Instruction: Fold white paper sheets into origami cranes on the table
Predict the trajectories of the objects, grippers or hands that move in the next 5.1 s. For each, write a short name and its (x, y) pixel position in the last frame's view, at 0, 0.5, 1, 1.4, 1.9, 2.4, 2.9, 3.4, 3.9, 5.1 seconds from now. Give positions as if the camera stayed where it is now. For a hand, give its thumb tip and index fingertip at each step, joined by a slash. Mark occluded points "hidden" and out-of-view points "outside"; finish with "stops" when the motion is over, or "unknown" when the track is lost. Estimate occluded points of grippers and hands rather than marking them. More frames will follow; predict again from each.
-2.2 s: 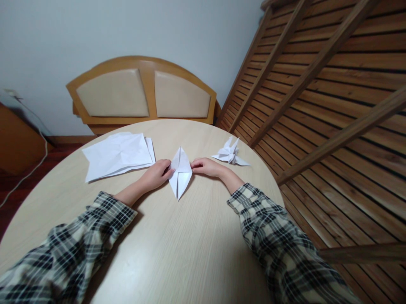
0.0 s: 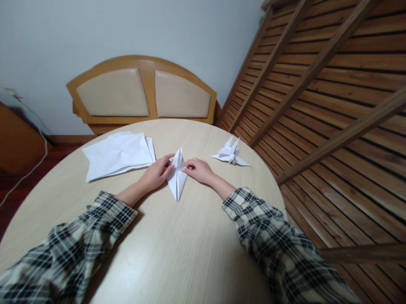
partly folded white paper crane: (178, 175) (181, 185) (181, 186) (180, 185) (180, 185) (178, 185) (176, 182) (183, 170) stops
left hand: (173, 167)/(176, 156) (174, 165)/(173, 166) (171, 163)/(169, 168) (173, 162)/(166, 171) (176, 168)/(166, 173) (172, 161)/(166, 171) (164, 155)/(170, 152) (173, 168)/(178, 164) (178, 174)/(181, 165) (177, 168)/(180, 166)
right hand: (181, 170)/(186, 171) (182, 176)/(185, 178) (182, 177)/(185, 179) (182, 177)/(185, 179) (181, 178)/(184, 179) (179, 179)/(183, 180) (179, 177)/(185, 178) (186, 166)/(193, 169) (187, 165)/(190, 161) (181, 175)/(183, 163)

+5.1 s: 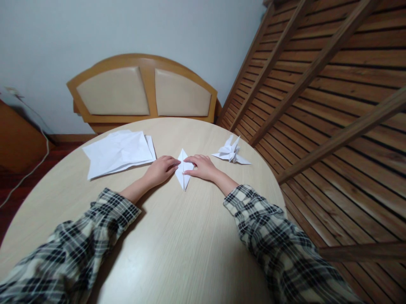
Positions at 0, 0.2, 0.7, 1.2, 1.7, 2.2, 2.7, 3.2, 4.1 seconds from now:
right hand: (182, 174)/(184, 162) (184, 170)/(184, 162) (192, 164)/(184, 162) (195, 161)/(186, 161) (193, 164)/(187, 161) (191, 163)/(188, 161) (192, 163)/(189, 162) (195, 166)/(186, 164) (187, 168)/(186, 167)

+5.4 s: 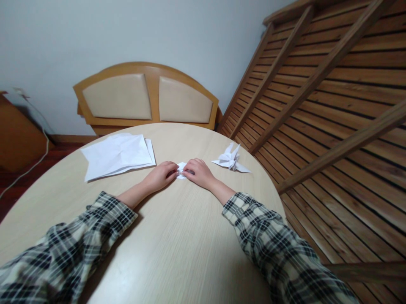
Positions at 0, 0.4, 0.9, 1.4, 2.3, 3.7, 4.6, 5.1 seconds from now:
right hand: (181, 172)/(184, 173) (181, 171)/(181, 172) (181, 169)/(183, 172) (183, 170)/(185, 172) (187, 170)/(191, 172) (187, 170)/(185, 166) (190, 170)/(184, 172) (184, 174)/(183, 172)

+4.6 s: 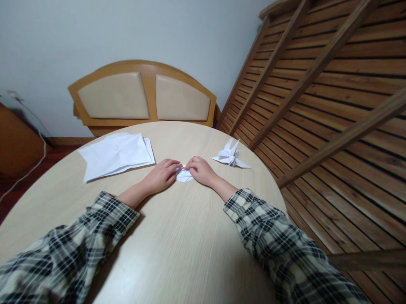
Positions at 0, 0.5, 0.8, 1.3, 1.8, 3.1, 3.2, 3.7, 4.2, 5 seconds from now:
left hand: (176, 174)/(184, 169) (180, 174)/(183, 171) (179, 175)/(181, 172) (179, 175)/(178, 171) (178, 174)/(175, 169) (180, 177)/(181, 167) (181, 178)/(181, 167) (181, 177)/(180, 168) (177, 166)/(174, 170) (174, 163)/(171, 168)
right hand: (191, 168)/(184, 170) (184, 173)/(184, 171) (184, 172)/(184, 172) (187, 166)/(188, 173) (184, 170)/(187, 169) (186, 165)/(187, 170) (186, 167)/(188, 170) (185, 168)/(186, 170) (183, 165)/(184, 168) (179, 172)/(182, 152)

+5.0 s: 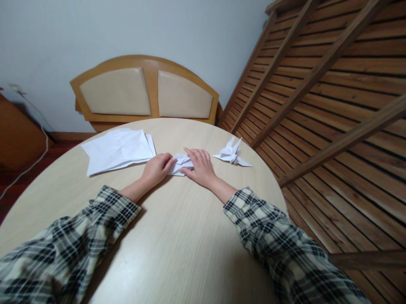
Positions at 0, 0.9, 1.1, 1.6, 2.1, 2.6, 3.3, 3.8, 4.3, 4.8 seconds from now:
left hand: (175, 159)/(172, 164) (180, 167)/(178, 168) (177, 165)/(178, 165) (176, 167)/(178, 167) (174, 169)/(176, 169) (178, 172)/(180, 169) (181, 173)/(176, 173) (177, 169)/(178, 168) (174, 170)/(180, 170) (175, 169)/(180, 171)
right hand: (180, 169)/(183, 149) (187, 165)/(186, 163) (190, 163)/(186, 163) (190, 165)/(185, 164) (186, 170)/(184, 168) (184, 172)/(183, 171) (185, 171)/(185, 172) (188, 168)/(185, 166) (192, 168)/(186, 170) (191, 168)/(185, 171)

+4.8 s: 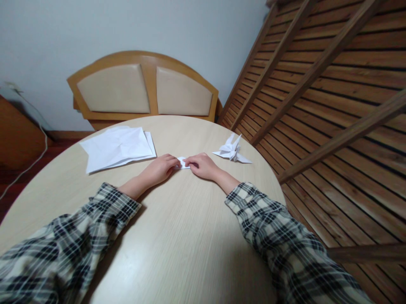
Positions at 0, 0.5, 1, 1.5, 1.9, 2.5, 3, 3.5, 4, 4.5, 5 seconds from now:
right hand: (191, 165)/(185, 168) (191, 164)/(186, 166) (191, 163)/(183, 165) (193, 159)/(184, 161) (191, 161)/(183, 164) (193, 165)/(182, 163) (186, 170)/(183, 165) (184, 171)/(184, 168) (184, 168)/(186, 168) (187, 163)/(188, 165) (189, 164)/(190, 163)

